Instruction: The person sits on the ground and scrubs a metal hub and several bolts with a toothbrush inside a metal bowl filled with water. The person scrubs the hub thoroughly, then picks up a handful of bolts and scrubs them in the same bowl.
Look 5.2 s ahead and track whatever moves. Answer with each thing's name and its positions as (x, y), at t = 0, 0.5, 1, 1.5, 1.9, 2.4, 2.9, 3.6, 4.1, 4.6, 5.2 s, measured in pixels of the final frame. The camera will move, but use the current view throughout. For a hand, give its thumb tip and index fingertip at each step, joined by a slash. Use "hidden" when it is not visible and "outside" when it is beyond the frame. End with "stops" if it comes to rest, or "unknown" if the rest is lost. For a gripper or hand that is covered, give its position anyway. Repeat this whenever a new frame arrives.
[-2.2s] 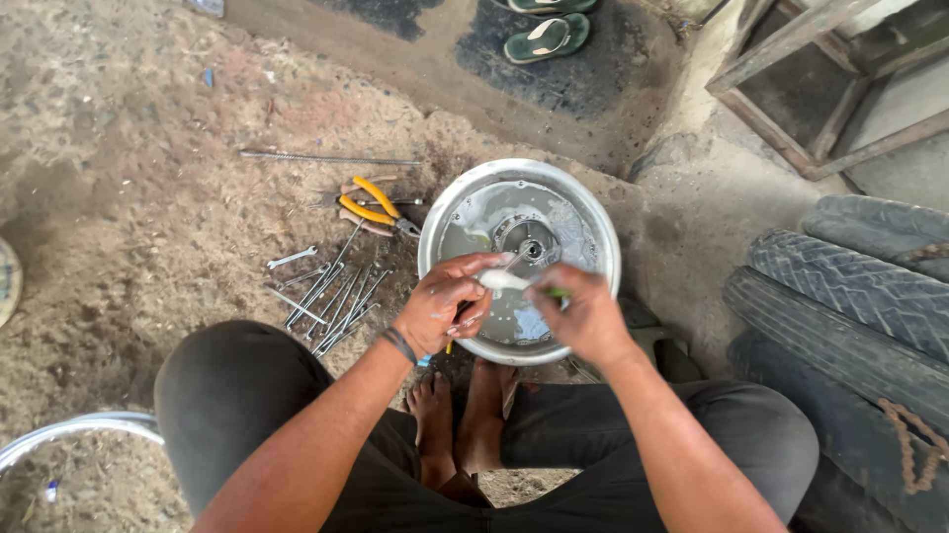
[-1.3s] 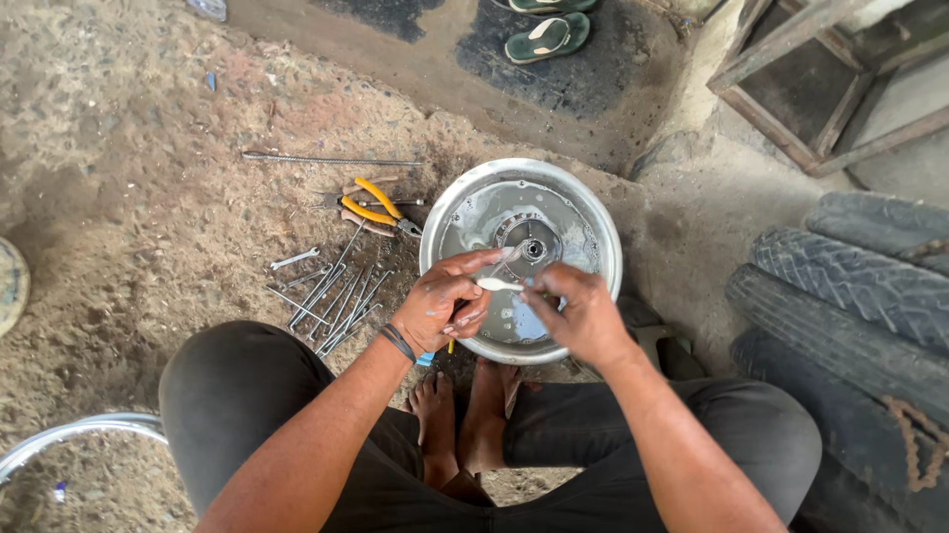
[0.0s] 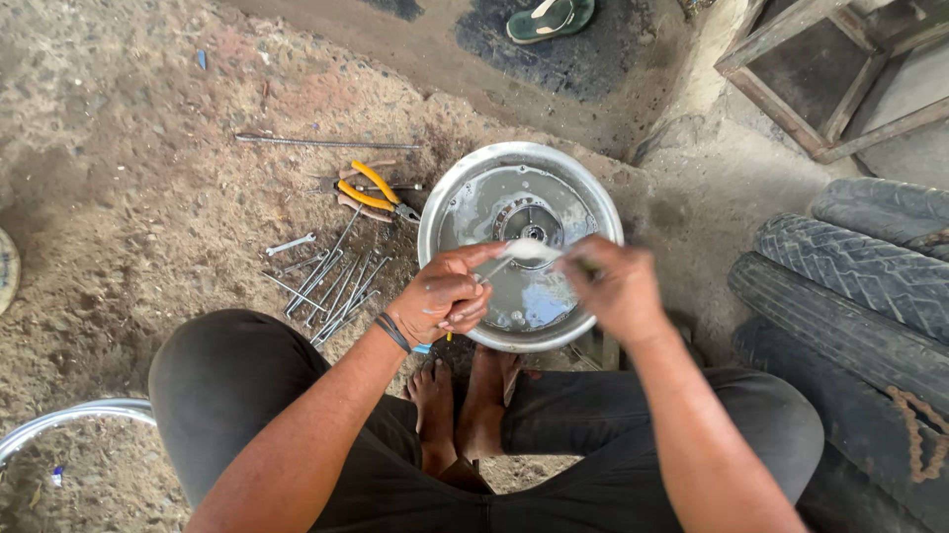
green and white toothbrush: (569, 261) (599, 245) (573, 265) (601, 249) (539, 277) (553, 282) (564, 270) (538, 295) (544, 276) (570, 260) (543, 291)
thin metal spoke bolt: (491, 274) (499, 265) (506, 256) (500, 263) (504, 251) (504, 260) (504, 267) (496, 257) (495, 254) (504, 265) (497, 271)
left hand: (479, 289)/(513, 246) (481, 269)/(510, 258) (497, 275)/(512, 277) (495, 274)/(500, 283) (487, 266)/(491, 279) (492, 283)/(495, 297) (495, 283)/(492, 294) (487, 278)/(486, 285) (498, 274)/(492, 282) (497, 282)/(494, 294) (503, 294)/(496, 297)
right hand: (562, 263)/(565, 259) (584, 251)/(587, 250) (578, 262)/(578, 262) (592, 251)/(590, 247) (547, 278)/(545, 274) (540, 287)/(547, 284) (555, 279)/(550, 278) (543, 293)/(540, 294) (541, 282)/(551, 281) (569, 269)/(576, 264) (544, 286)/(547, 284)

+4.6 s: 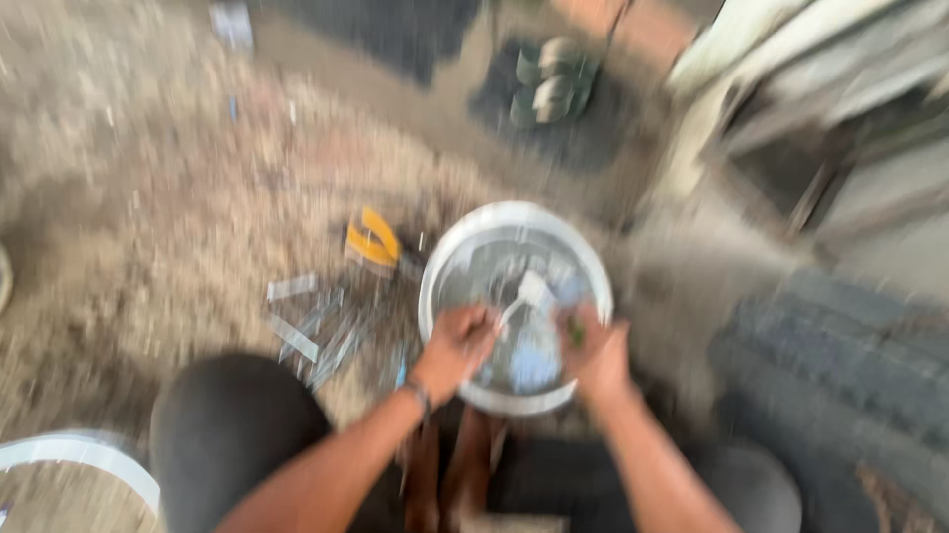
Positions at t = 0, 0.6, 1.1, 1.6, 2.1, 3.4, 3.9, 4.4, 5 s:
green and white toothbrush: (564, 315) (539, 341) (577, 324) (556, 324) (538, 341) (597, 298) (543, 328) (580, 332) (570, 334)
left hand: (497, 329)/(493, 340) (501, 341)/(494, 343) (496, 330)/(488, 340) (498, 335)/(486, 343) (492, 325)/(488, 338) (500, 319)/(490, 322) (502, 322)/(492, 319) (495, 338)/(486, 339) (494, 342)/(483, 345)
right hand: (562, 323)/(569, 320) (540, 336)/(543, 334) (562, 328)/(562, 328) (547, 333)/(549, 332) (535, 343)/(537, 344) (584, 299)/(585, 303) (545, 333)/(559, 337) (584, 343)/(581, 326) (566, 342)/(572, 334)

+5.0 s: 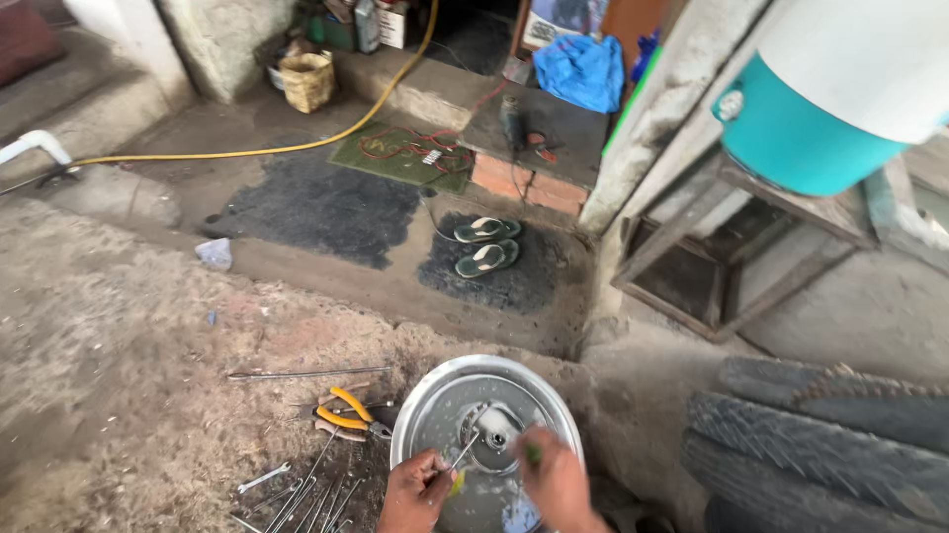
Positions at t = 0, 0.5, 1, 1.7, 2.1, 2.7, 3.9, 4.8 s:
green and white toothbrush: (522, 443) (519, 433) (499, 450) (512, 403) (479, 432) (508, 412) (492, 450) (504, 439)
thin metal spoke bolt: (461, 455) (461, 447) (469, 418) (446, 417) (452, 413) (452, 411) (465, 430) (457, 447)
left hand: (456, 468)/(446, 474) (450, 465)/(443, 470) (453, 447)/(446, 450) (437, 434)/(433, 444) (440, 429)/(434, 444) (435, 427)/(438, 440) (454, 445)/(446, 464) (450, 459)/(451, 468)
right hand: (521, 451)/(523, 442) (519, 438)/(526, 434) (498, 457)/(496, 448) (500, 408)/(504, 411) (489, 433)/(491, 425) (499, 412)/(515, 411) (491, 451)/(502, 448) (493, 454)/(500, 447)

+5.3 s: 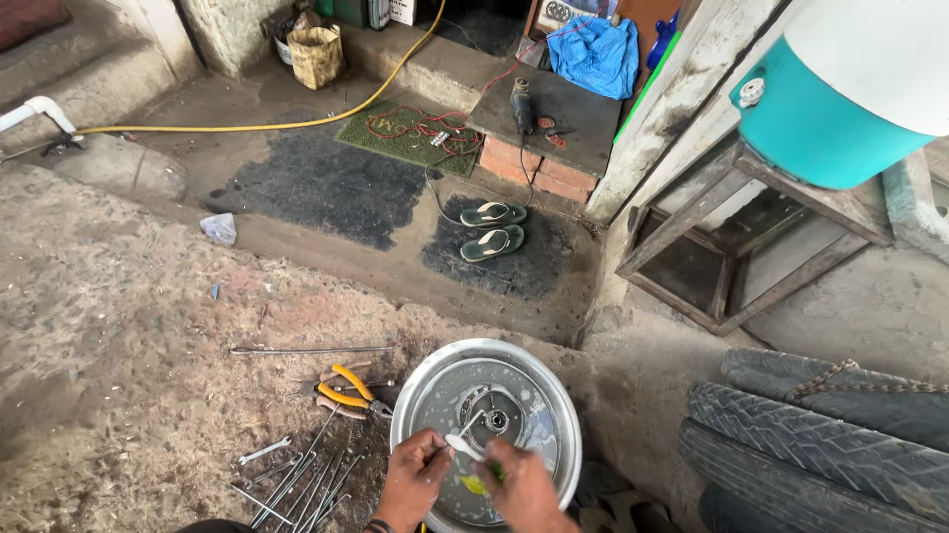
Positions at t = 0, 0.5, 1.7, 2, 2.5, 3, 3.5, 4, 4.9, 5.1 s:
green and white toothbrush: (485, 460) (492, 459) (497, 456) (497, 450) (519, 431) (488, 446) (478, 459) (494, 425) (450, 465) (488, 461)
thin metal spoke bolt: (463, 432) (458, 430) (467, 430) (467, 423) (469, 444) (444, 431) (457, 430) (448, 421) (453, 401) (444, 389)
left hand: (451, 450)/(443, 458) (448, 451)/(445, 455) (451, 447)/(443, 453) (453, 443)/(457, 457) (443, 438)/(445, 446) (438, 447)/(436, 462) (443, 448)/(443, 463) (438, 434)/(442, 439) (434, 418)/(440, 428) (430, 415)/(440, 415)
right hand: (483, 461)/(491, 456) (490, 458)/(493, 448) (492, 464)/(498, 453) (493, 460)/(496, 442) (501, 443)/(495, 437) (481, 452)/(479, 443) (475, 462)/(467, 446) (491, 434)/(488, 417) (446, 471)/(445, 456) (498, 471)/(478, 446)

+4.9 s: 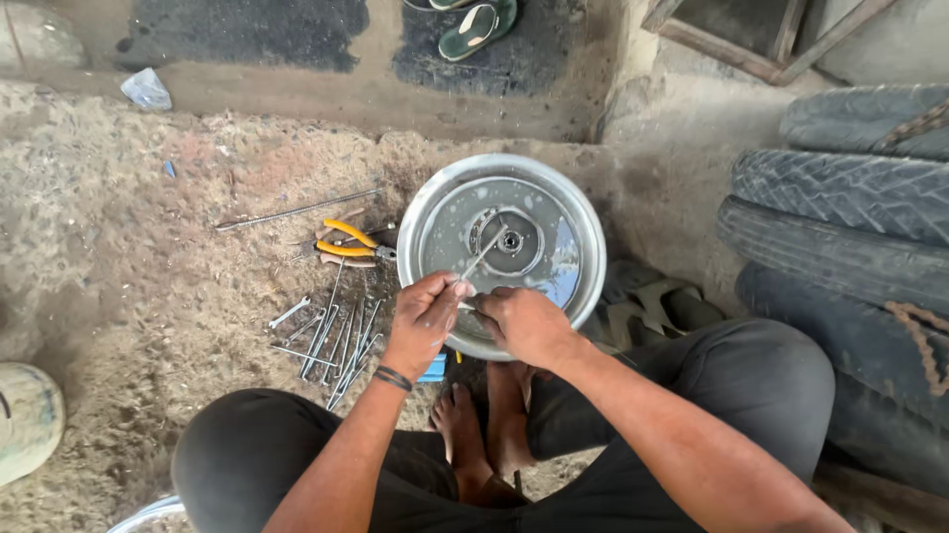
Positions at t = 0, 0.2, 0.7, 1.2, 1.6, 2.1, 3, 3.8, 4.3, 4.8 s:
green and white toothbrush: (492, 318) (533, 300) (538, 259) (516, 253) (523, 248) (524, 250) (524, 243) (529, 241) (526, 235) (535, 248)
right hand: (490, 325)/(486, 311) (546, 307)/(521, 287) (529, 269)/(520, 255) (504, 263)/(498, 258) (516, 254)/(515, 252) (515, 267)/(513, 260) (515, 258)/(513, 252) (535, 256)/(527, 244) (511, 242)/(503, 242) (517, 255)/(510, 245)

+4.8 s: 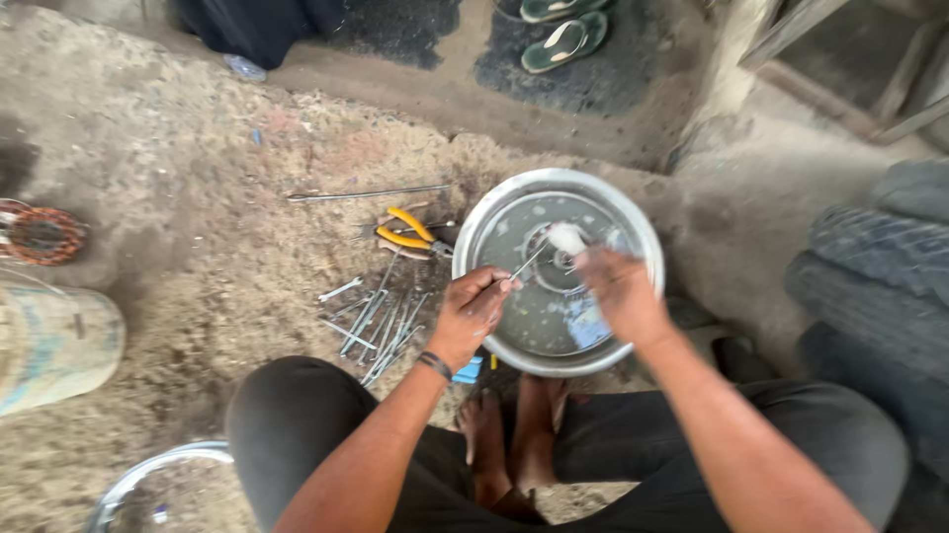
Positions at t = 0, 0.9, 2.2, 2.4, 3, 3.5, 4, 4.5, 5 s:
green and white toothbrush: (596, 261) (572, 258) (572, 261) (570, 266) (575, 304) (583, 291) (571, 317) (567, 305) (564, 294)
thin metal spoke bolt: (523, 266) (508, 268) (515, 269) (515, 274) (506, 268) (517, 267) (530, 265) (524, 240) (510, 240)
left hand: (510, 285)/(519, 289) (496, 281)/(514, 263) (500, 282)/(520, 257) (501, 284)/(526, 267) (508, 290)/(511, 293) (534, 271)/(538, 268) (511, 231)/(523, 239) (535, 254)/(538, 246) (514, 242)/(521, 238)
right hand: (577, 266)/(570, 254) (571, 268)/(578, 258) (571, 264)/(584, 259) (565, 272)/(575, 265) (560, 305)/(570, 304) (557, 290)/(553, 290) (548, 292)/(549, 311) (551, 274)/(551, 294) (554, 291)/(558, 295)

